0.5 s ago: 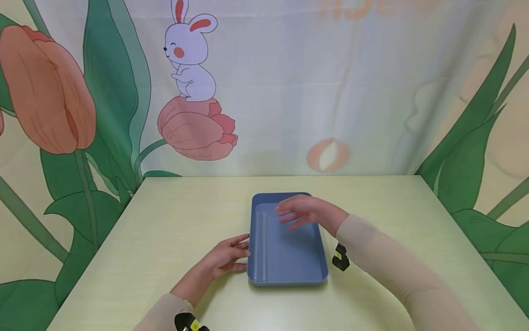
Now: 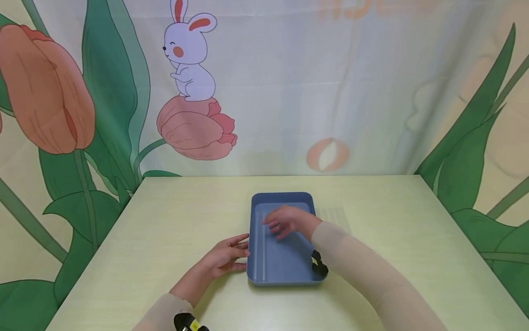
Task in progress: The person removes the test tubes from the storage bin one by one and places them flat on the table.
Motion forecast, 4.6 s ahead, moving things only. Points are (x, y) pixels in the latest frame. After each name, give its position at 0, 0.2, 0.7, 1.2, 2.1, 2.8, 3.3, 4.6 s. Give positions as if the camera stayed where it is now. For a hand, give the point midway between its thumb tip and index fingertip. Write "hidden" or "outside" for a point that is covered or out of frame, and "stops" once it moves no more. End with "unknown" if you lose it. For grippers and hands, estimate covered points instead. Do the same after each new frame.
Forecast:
clear test tube: (262, 246) (262, 246) (262, 246) (262, 246) (263, 241) (267, 229) (270, 222) (306, 216)
right hand: (259, 216) (257, 219) (258, 223) (258, 221) (258, 216) (261, 205) (264, 198) (296, 192)

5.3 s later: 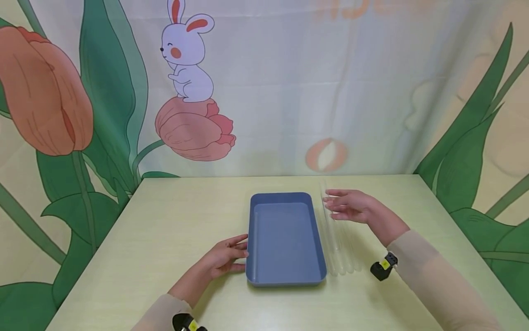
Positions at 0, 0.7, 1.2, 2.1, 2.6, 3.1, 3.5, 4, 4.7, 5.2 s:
clear test tube: (329, 216) (353, 219) (364, 220) (363, 234) (359, 237) stops
right hand: (314, 194) (331, 196) (341, 197) (343, 209) (339, 211) (336, 212) (336, 213) (337, 211) (341, 213) (343, 195)

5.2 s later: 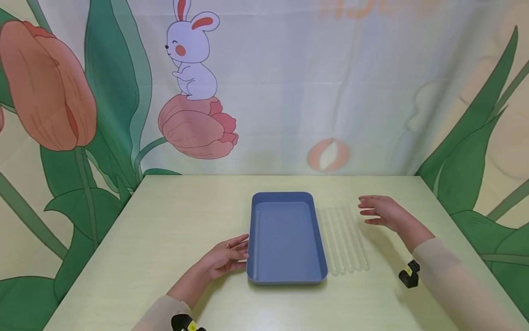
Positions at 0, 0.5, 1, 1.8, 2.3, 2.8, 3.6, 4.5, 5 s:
right hand: (344, 196) (321, 181) (288, 193) (266, 206) (261, 212) (252, 220) (251, 221) (250, 223) (253, 216)

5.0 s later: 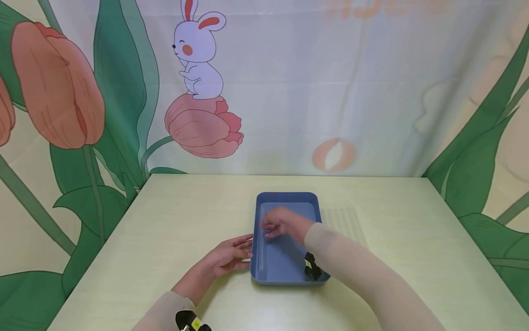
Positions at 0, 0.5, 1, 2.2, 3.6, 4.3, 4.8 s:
clear test tube: (261, 241) (268, 229) (275, 221) (316, 216) (372, 216) (384, 219) (381, 226)
right hand: (257, 216) (261, 205) (266, 197) (302, 188) (345, 191) (357, 197) (351, 202)

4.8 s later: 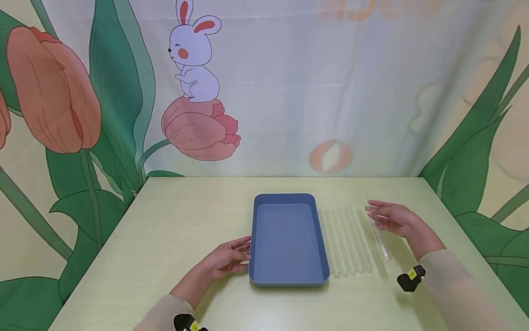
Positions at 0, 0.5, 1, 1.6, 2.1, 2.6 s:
clear test tube: (377, 226) (371, 235) (370, 236) stops

